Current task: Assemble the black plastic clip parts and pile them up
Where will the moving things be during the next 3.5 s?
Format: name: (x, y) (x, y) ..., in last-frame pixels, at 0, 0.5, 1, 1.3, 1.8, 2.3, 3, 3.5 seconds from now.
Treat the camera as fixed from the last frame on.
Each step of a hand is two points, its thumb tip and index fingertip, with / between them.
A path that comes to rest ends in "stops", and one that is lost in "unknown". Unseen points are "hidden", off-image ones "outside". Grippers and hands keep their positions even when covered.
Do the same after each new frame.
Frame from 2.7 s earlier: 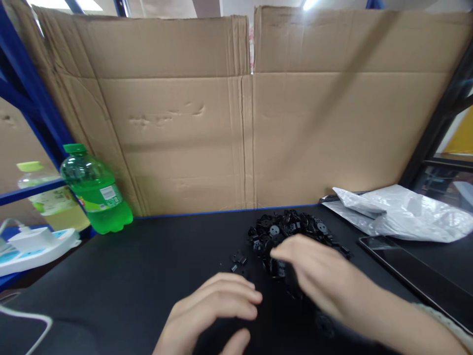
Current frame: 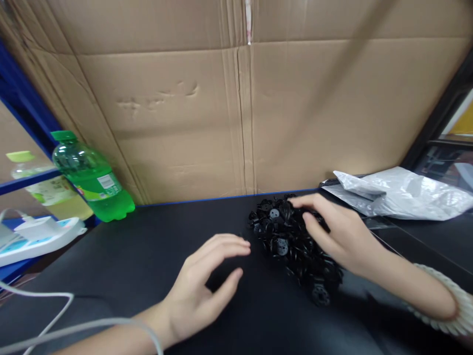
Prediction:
black plastic clip: (244, 256) (248, 266) (267, 295) (265, 294) (262, 311) (266, 325) (267, 321) (269, 332)
left hand: (235, 269)/(251, 255) (239, 266)/(250, 262) (253, 297)/(267, 313) (262, 307)/(266, 283) (273, 333)/(272, 305) (276, 341)/(286, 312) (267, 328)/(289, 306) (272, 334)/(290, 326)
right hand: (305, 218)/(291, 213) (280, 299)/(269, 295) (256, 312)/(264, 321) (263, 295)/(264, 319) (260, 315)/(253, 320) (268, 350)/(255, 344) (275, 347)/(249, 331) (271, 349)/(249, 331)

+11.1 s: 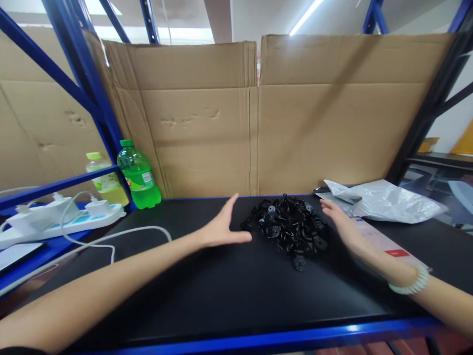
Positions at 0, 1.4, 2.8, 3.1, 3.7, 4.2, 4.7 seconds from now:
black plastic clip: hidden (300, 254) (261, 236) (257, 239) (256, 246) (257, 247) (258, 251)
left hand: (251, 236)/(243, 196) (266, 289)/(282, 255) (256, 248)/(263, 233) (252, 243)/(262, 233) (258, 255)/(256, 248) (259, 253)/(248, 249) (261, 259)/(256, 251)
right hand: (320, 206)/(318, 200) (300, 262)/(292, 257) (263, 248)/(267, 242) (258, 244)/(259, 249) (259, 253)/(257, 259) (259, 251)/(264, 265) (260, 247)/(264, 264)

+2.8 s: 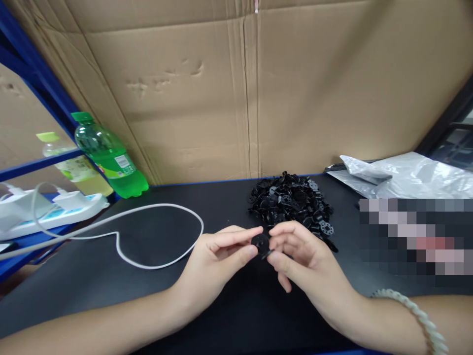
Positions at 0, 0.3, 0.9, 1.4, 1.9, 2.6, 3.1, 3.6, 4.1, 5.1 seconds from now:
black plastic clip: (262, 245) (256, 253) (254, 262) (254, 264) (257, 271) (247, 245) (216, 202) (218, 202) stops
left hand: (256, 251)/(265, 231) (250, 248)/(264, 233) (258, 262)/(255, 252) (259, 260)/(245, 255) (263, 268)/(255, 257) (249, 242)/(256, 231) (222, 191)/(222, 188) (230, 204)/(230, 203) (253, 284)/(269, 285) (259, 268)/(256, 243)
right hand: (266, 255)/(271, 243) (258, 251)/(259, 254) (259, 263)/(258, 267) (260, 259)/(266, 275) (261, 253)/(267, 272) (246, 263)/(246, 283) (241, 289)/(245, 294) (256, 289)/(254, 294) (288, 203)/(283, 202) (265, 256)/(265, 256)

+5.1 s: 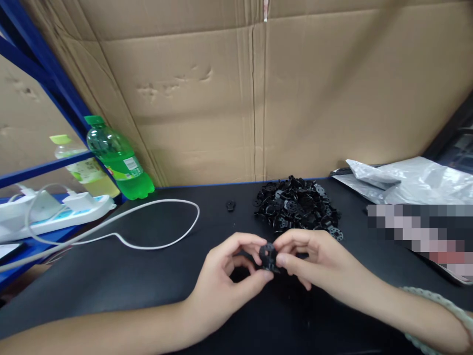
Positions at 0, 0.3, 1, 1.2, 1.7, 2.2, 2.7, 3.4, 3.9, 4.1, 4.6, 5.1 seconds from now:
black plastic clip: (269, 257) (258, 249) (273, 274) (274, 280) (273, 283) (279, 284) (273, 281) (277, 289) (278, 290) (279, 290) (279, 288) (268, 267)
left hand: (270, 274)/(267, 247) (263, 259)/(259, 234) (274, 290)/(271, 261) (275, 295)/(274, 276) (276, 274)/(273, 266) (279, 270)/(269, 267) (277, 272)/(268, 275) (280, 277)/(271, 284) (280, 277)/(272, 284) (280, 278)/(271, 282) (284, 292)/(269, 288) (265, 258)/(258, 260)
right hand: (276, 261)/(276, 261) (312, 313)/(306, 326) (271, 296)/(272, 282) (269, 300)/(279, 294) (278, 274)/(289, 287) (278, 290)/(282, 282) (273, 270)/(278, 289) (272, 285)/(283, 298) (272, 288)/(284, 300) (270, 284)/(282, 297) (279, 297)/(306, 317) (267, 281)/(281, 298)

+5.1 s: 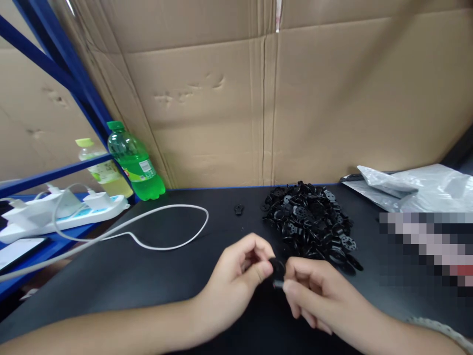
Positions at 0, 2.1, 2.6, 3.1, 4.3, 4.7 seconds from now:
black plastic clip: (277, 272) (232, 210) stops
black plastic clip: hidden (289, 268) (289, 268) (294, 260) (280, 263) (282, 271)
white cable: (138, 241) hidden (62, 264) stops
right hand: (277, 287)/(291, 305) (302, 251)/(295, 246) (311, 246)/(301, 242) (297, 261)/(283, 257) (283, 268)/(293, 279) (279, 272)/(300, 284)

